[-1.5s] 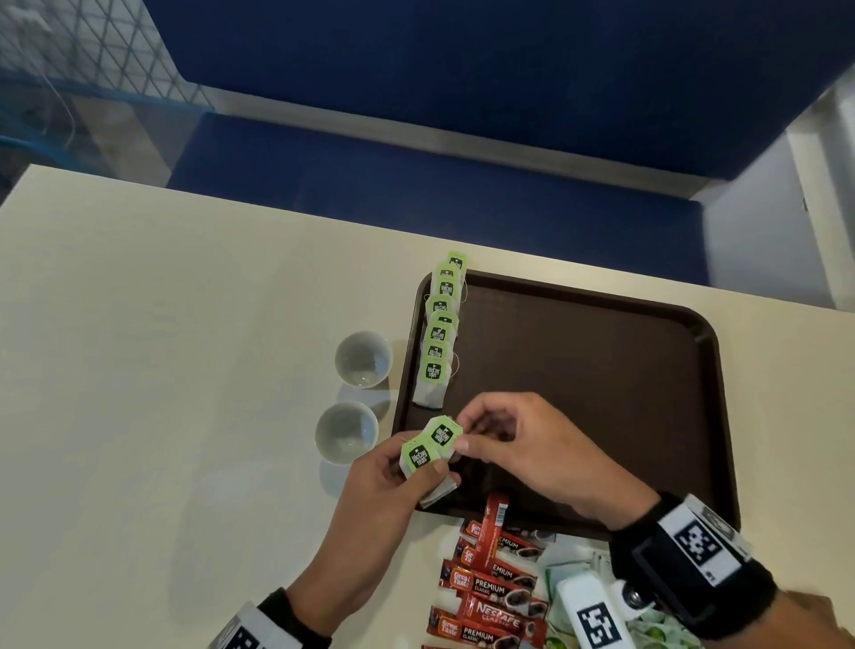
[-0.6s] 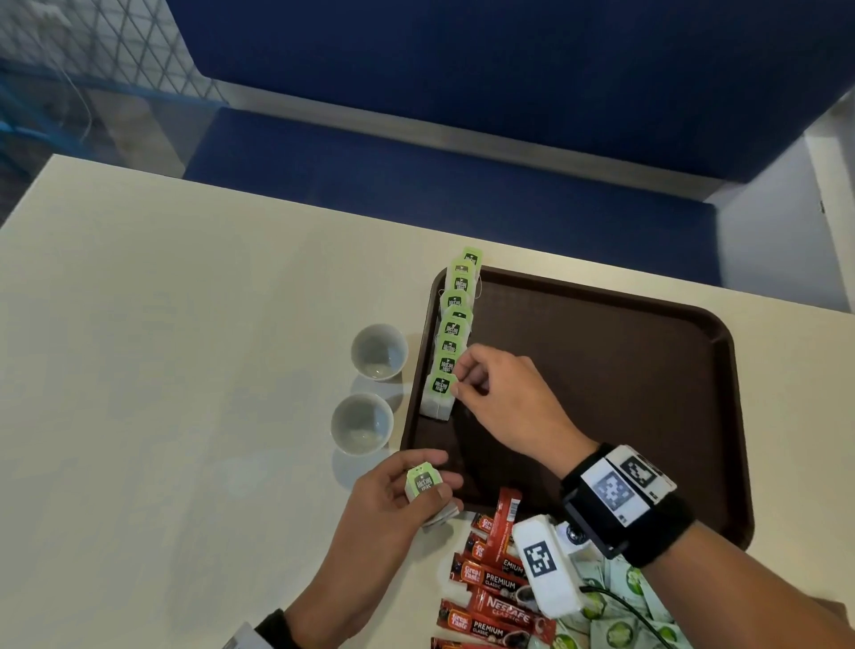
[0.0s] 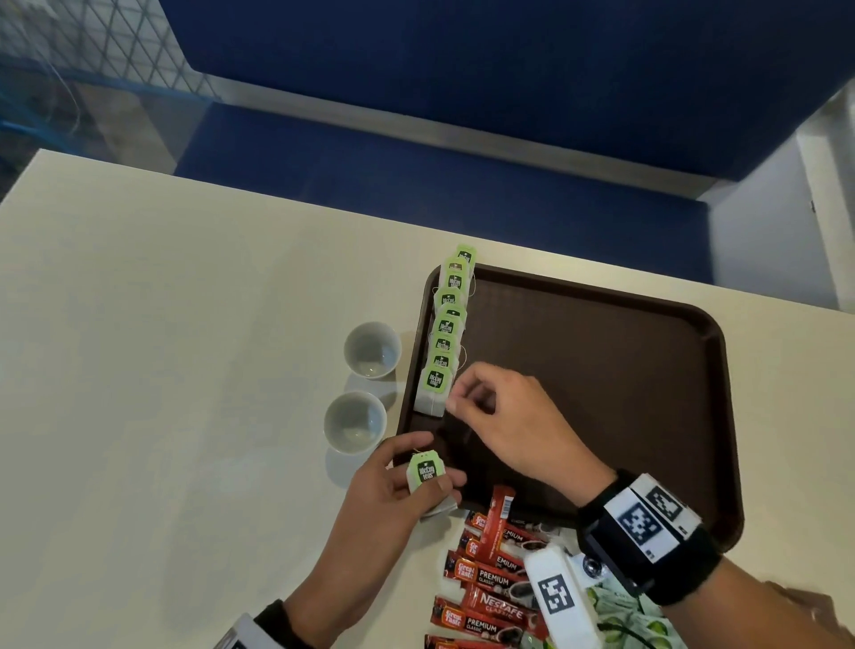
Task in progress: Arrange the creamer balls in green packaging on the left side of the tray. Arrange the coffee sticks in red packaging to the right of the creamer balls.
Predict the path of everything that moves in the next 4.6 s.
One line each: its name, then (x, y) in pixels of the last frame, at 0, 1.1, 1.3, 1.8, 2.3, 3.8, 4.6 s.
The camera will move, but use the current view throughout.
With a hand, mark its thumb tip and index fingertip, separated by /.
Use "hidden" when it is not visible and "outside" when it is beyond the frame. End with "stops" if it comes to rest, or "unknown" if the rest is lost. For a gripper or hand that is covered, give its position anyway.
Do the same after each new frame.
green-labelled white packet: (427, 474) (427, 429) (428, 416) stops
bunch of red coffee sticks: (489, 575) (489, 575) (489, 575) (489, 575) (489, 575) (484, 607) (499, 603)
left hand: (449, 471)/(433, 435) (417, 506)/(426, 496) (411, 511)/(420, 501) (410, 512)/(417, 504) (418, 507)/(423, 499) (486, 556)/(508, 510) outside/(496, 559)
right hand: (445, 400)/(451, 403) (430, 419)/(430, 415) (432, 402)/(431, 396) (434, 401)/(436, 390) (450, 396)/(451, 387) outside/(483, 631) outside/(539, 597)

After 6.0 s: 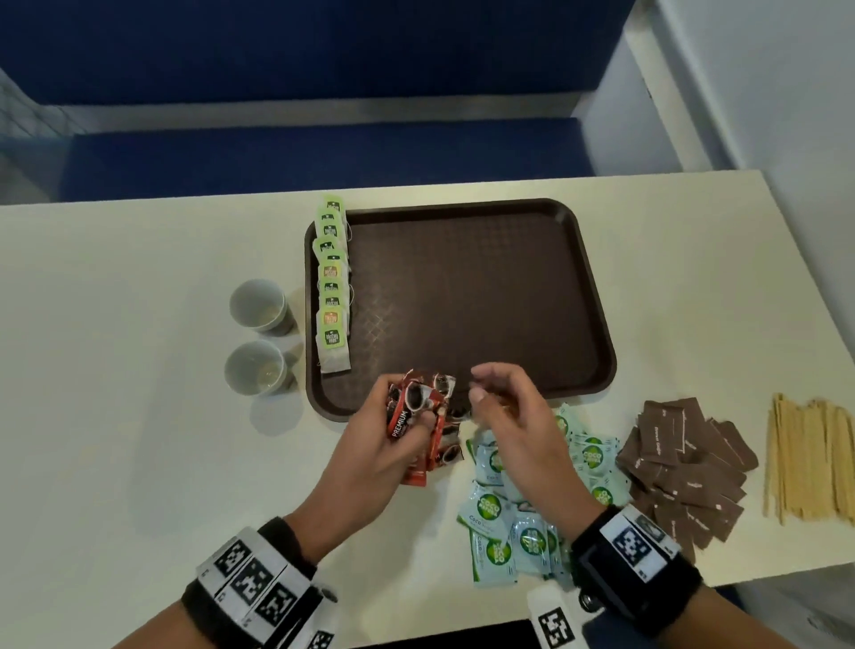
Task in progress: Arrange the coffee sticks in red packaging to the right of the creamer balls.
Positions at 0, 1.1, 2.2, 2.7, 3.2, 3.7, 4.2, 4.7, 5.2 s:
bunch of red coffee sticks: (419, 418) (391, 266) (369, 270) (364, 272) (366, 249) (342, 256) (354, 279) (356, 236) (343, 238)
red and black Premium coffee stick: hidden (444, 261) (370, 228) (373, 218) stops
red Nescafe coffee stick: hidden hidden hidden hidden (397, 246) (399, 239) (385, 234) (383, 230) (374, 232)
left hand: (429, 410)/(426, 392) (420, 275)/(408, 248) (399, 279)/(381, 248) (395, 268)/(368, 245) (412, 251)/(379, 234) (386, 261)/(357, 251) (395, 282)/(365, 270) (394, 242)/(371, 235) (378, 235)/(355, 230)
right hand: (476, 393)/(472, 376) (465, 245)/(457, 242) (380, 230)/(378, 222) (384, 216)/(382, 206) (403, 231)/(401, 233) (427, 226)/(420, 227) (412, 233)/(419, 225) (393, 242)/(388, 238) (391, 237)/(386, 234)

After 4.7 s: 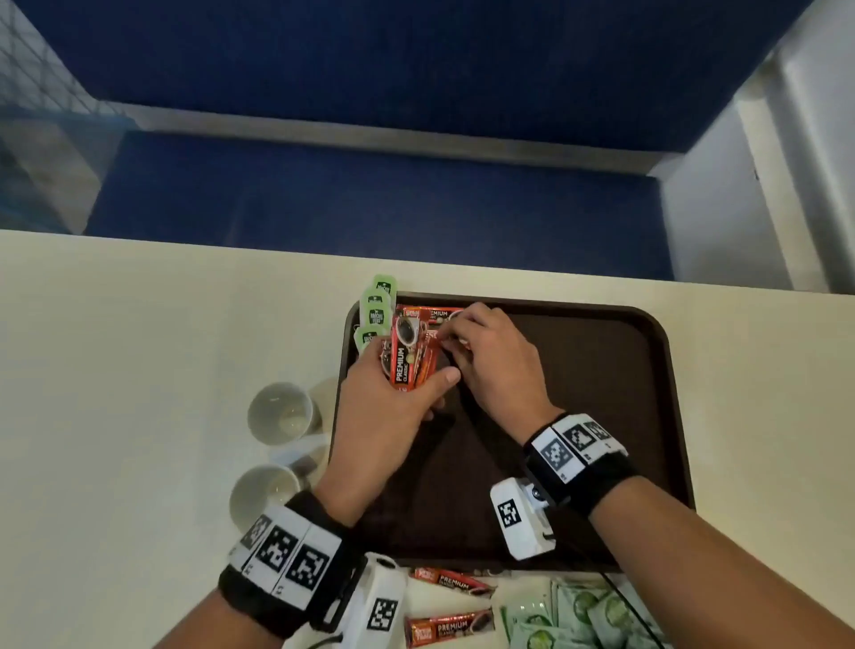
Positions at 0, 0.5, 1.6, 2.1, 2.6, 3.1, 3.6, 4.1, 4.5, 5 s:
bunch of red coffee sticks: (409, 352) (393, 349) (396, 351) (396, 351) (424, 363) (400, 370) (385, 350) (401, 353) (380, 332) (365, 364)
red Nescafe coffee stick: hidden hidden (417, 352) (442, 360) (483, 359) (480, 351) (456, 380) (463, 372) (450, 380) (430, 374)
left hand: (454, 368)/(427, 351) (436, 354)/(408, 338) (442, 362)/(419, 346) (445, 359)/(438, 348) (463, 374)/(457, 365) (423, 393)/(425, 401) (424, 350)/(410, 334) (439, 366)/(427, 360) (435, 335)/(418, 324) (401, 359)/(383, 346)
right hand: (447, 342)/(441, 333) (446, 336)/(440, 328) (427, 328)/(423, 324) (461, 344)/(460, 333) (469, 364)/(463, 356) (494, 346)/(490, 322) (466, 377)/(462, 360) (488, 333)/(477, 324) (447, 358)/(449, 336) (454, 358)/(449, 352)

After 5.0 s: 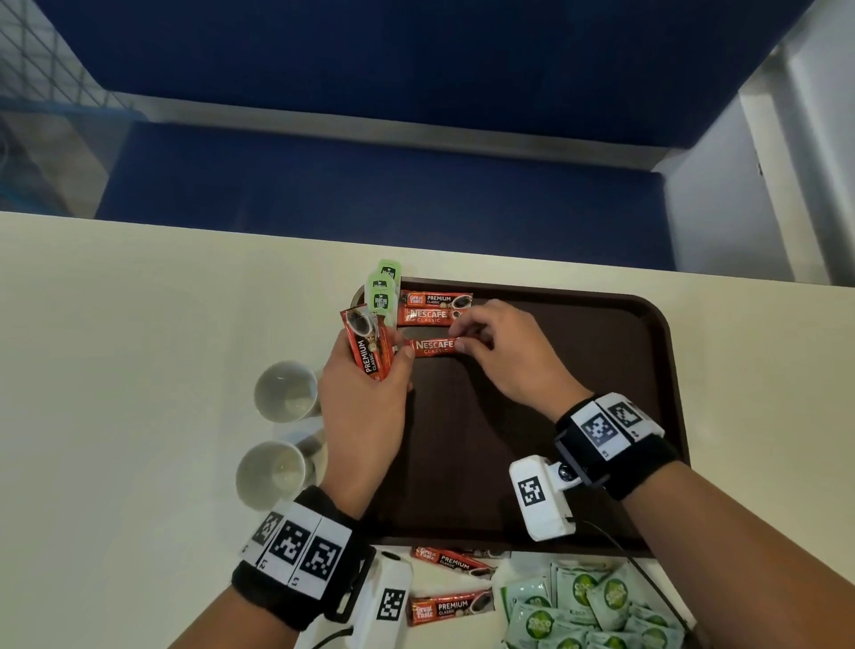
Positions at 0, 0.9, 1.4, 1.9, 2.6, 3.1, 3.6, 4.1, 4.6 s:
bunch of red coffee sticks: (369, 343) (377, 351) (374, 351) (374, 350) (382, 344) (393, 321) (391, 320) (392, 321) (382, 319)
red Nescafe coffee stick: (433, 347) (421, 326) (420, 326) (421, 328) (441, 344) stops
red and black Premium coffee stick: hidden hidden hidden hidden hidden (433, 361) (452, 351) (460, 340) (467, 342)
left hand: (404, 339)/(387, 326) (412, 350)/(394, 335) (412, 349)/(394, 336) (411, 350)/(395, 339) (427, 342)/(404, 328) (424, 303)/(450, 320) (439, 320)/(436, 316) (439, 320)/(437, 332) (429, 320)/(419, 320)
right hand: (456, 341)/(451, 335) (444, 334)/(447, 321) (446, 329)/(438, 310) (460, 316)/(456, 296) (485, 318)/(477, 293) (443, 352)/(440, 344) (464, 372)/(464, 353) (481, 362)/(481, 353) (499, 349)/(494, 338)

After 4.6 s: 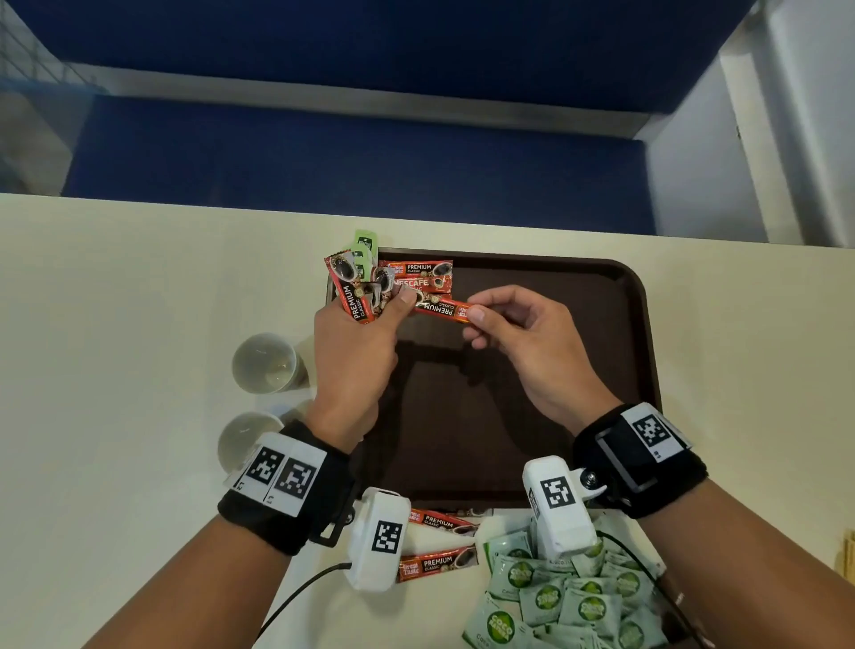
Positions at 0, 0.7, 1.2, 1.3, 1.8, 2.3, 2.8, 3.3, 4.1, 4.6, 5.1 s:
bunch of red coffee sticks: (358, 288) (383, 290) (349, 326) (350, 332) (350, 337) (346, 338) (392, 324) (377, 326) (366, 315) (356, 330) (333, 330)
red and black Premium coffee stick: (445, 309) (443, 326) (405, 322) (403, 325) (415, 322) (411, 319) stops
red and black Premium coffee stick: hidden hidden hidden hidden hidden hidden hidden (434, 328) (425, 332) (440, 343) (426, 349)
left hand: (406, 287)/(396, 288) (434, 301)/(426, 297) (396, 325)/(388, 324) (396, 328)/(385, 328) (395, 333)/(384, 328) (389, 336)/(383, 337) (432, 332)/(428, 313) (413, 337)/(417, 335) (414, 322)/(408, 345) (388, 331)/(386, 362) (374, 325)/(374, 367)
right hand: (476, 314)/(472, 304) (451, 295)/(453, 278) (416, 316)/(411, 313) (408, 318)/(405, 314) (419, 325)/(424, 309) (419, 319)/(422, 302) (420, 324)/(415, 323) (458, 315)/(450, 316) (450, 332)/(449, 315) (466, 331)/(464, 326) (433, 355)/(433, 340)

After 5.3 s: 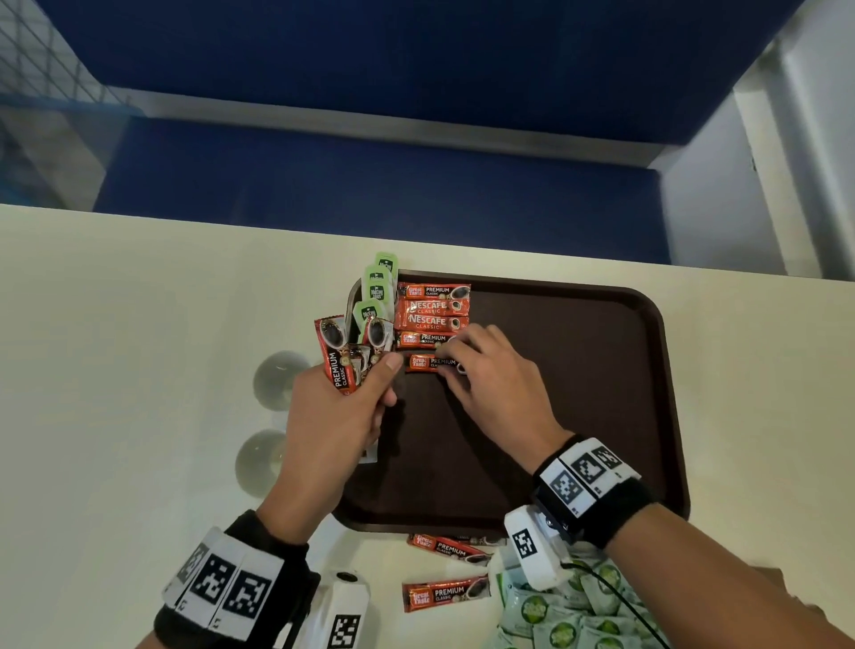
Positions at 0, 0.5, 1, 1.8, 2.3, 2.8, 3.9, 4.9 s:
red and black Premium coffee stick: hidden hidden hidden (442, 376) (432, 377) (422, 373) hidden (426, 373)
red and black Premium coffee stick: hidden hidden hidden hidden hidden hidden (440, 377) (425, 394)
left hand: (393, 350)/(389, 391) (386, 356)/(382, 398) (400, 354)/(401, 389) (396, 345)/(399, 362) (383, 348)/(387, 361) (378, 350)/(383, 368) (393, 357)/(393, 374) (377, 352)/(379, 363)
right hand: (442, 370)/(443, 353) (433, 362)/(433, 349) (453, 330)/(450, 322) (474, 368)/(471, 372) (444, 388)/(446, 370) (433, 385)/(433, 366) (481, 368)/(474, 365) (439, 401)/(444, 386)

